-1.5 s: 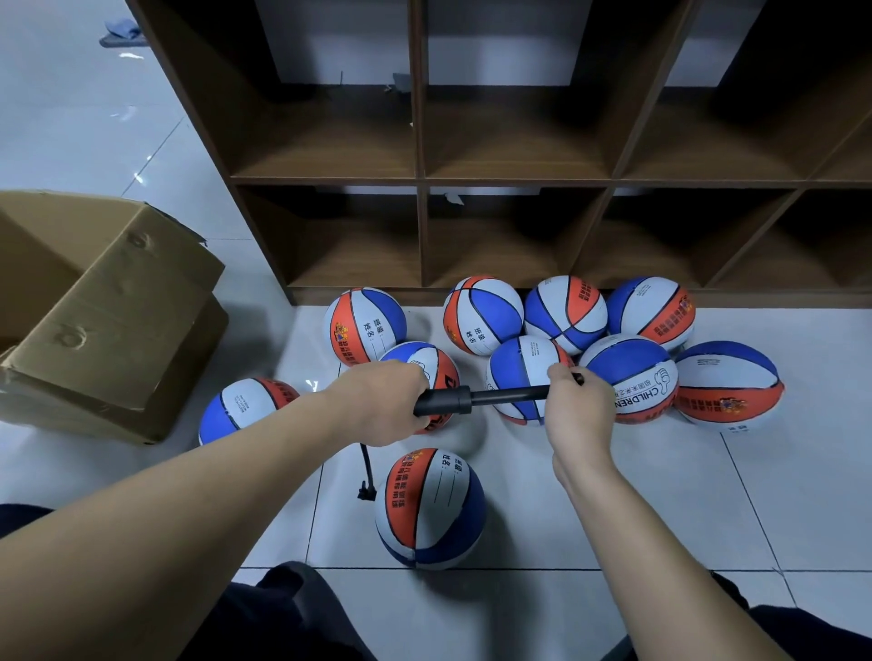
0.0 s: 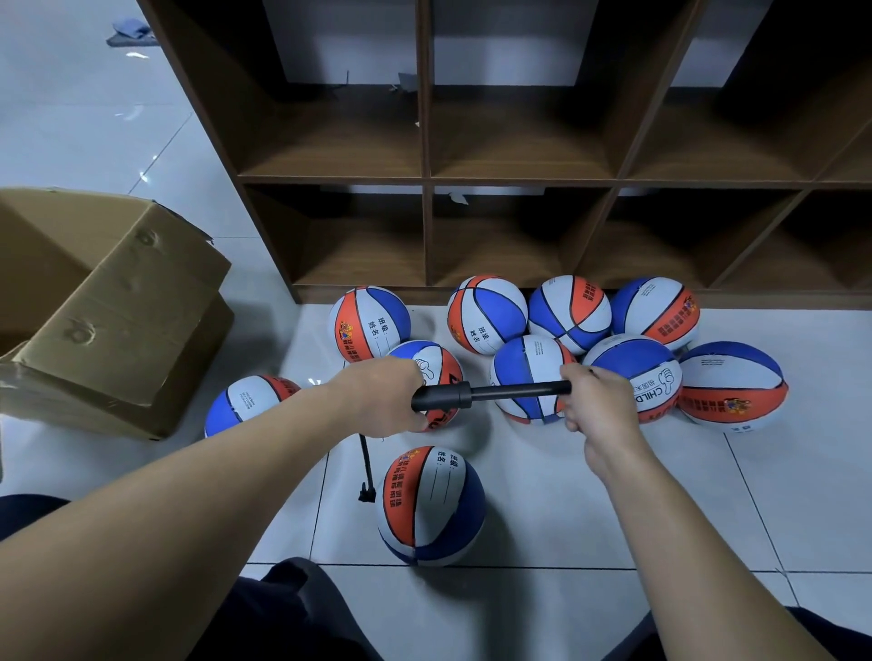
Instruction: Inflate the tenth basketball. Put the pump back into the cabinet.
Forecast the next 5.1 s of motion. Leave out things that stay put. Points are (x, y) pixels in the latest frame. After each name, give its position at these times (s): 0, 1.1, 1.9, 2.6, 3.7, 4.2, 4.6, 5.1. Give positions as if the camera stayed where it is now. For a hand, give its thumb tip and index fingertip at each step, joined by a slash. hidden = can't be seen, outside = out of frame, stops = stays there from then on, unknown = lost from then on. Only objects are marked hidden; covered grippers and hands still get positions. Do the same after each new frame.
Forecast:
black hand pump with hose: (431, 398) (435, 404) (385, 392) (403, 455) (458, 456) (420, 403) (395, 381) (415, 385)
blue, white and orange basketball: (431, 506) (431, 506) (436, 513) (476, 484) (490, 494) (494, 480) (489, 461) (487, 462)
left hand: (420, 414)/(400, 408) (439, 409)/(421, 410) (384, 409)/(369, 407) (411, 480)/(403, 477) (457, 470)/(450, 471) (437, 430)/(408, 428) (407, 414)/(378, 409) (406, 407)/(397, 405)
right hand: (567, 376)/(579, 387) (494, 368)/(493, 396) (407, 496)/(425, 461) (469, 470)/(473, 430) (461, 498)/(477, 440) (469, 513)/(486, 427) (460, 487)/(488, 413) (441, 386)/(454, 324)

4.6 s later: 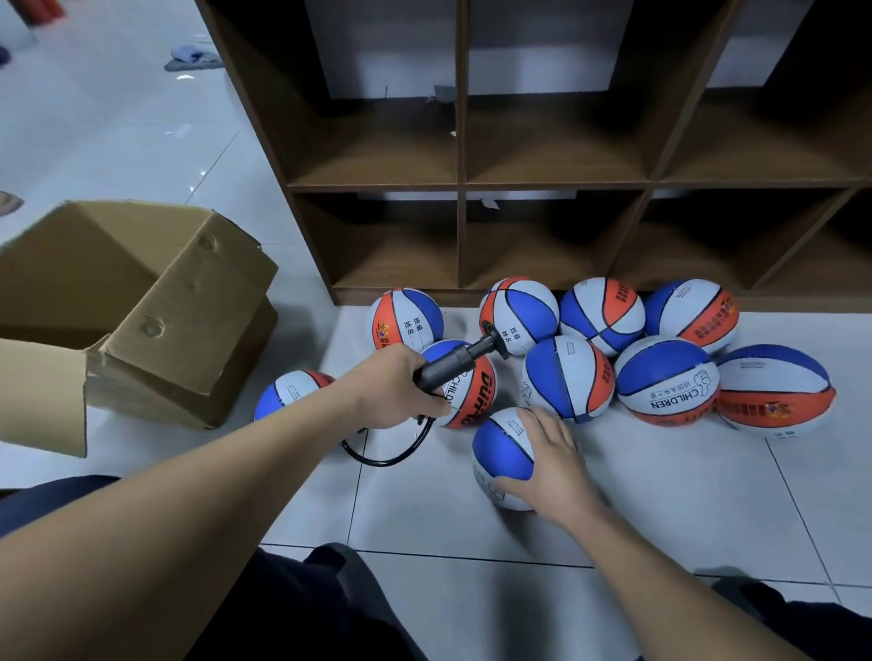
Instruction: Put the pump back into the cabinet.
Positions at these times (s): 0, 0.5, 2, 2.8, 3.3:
black hand pump with hose: (433, 373) (454, 376) (458, 308) (407, 150) (383, 136)
left hand: (444, 405)/(418, 399) (444, 397)/(436, 395) (451, 287)/(452, 289) (366, 193)/(371, 222) (357, 183)/(357, 197)
right hand: (492, 480)/(520, 410) (479, 375)/(491, 318) (472, 324)/(450, 361) (399, 165)/(402, 171) (382, 154)/(395, 144)

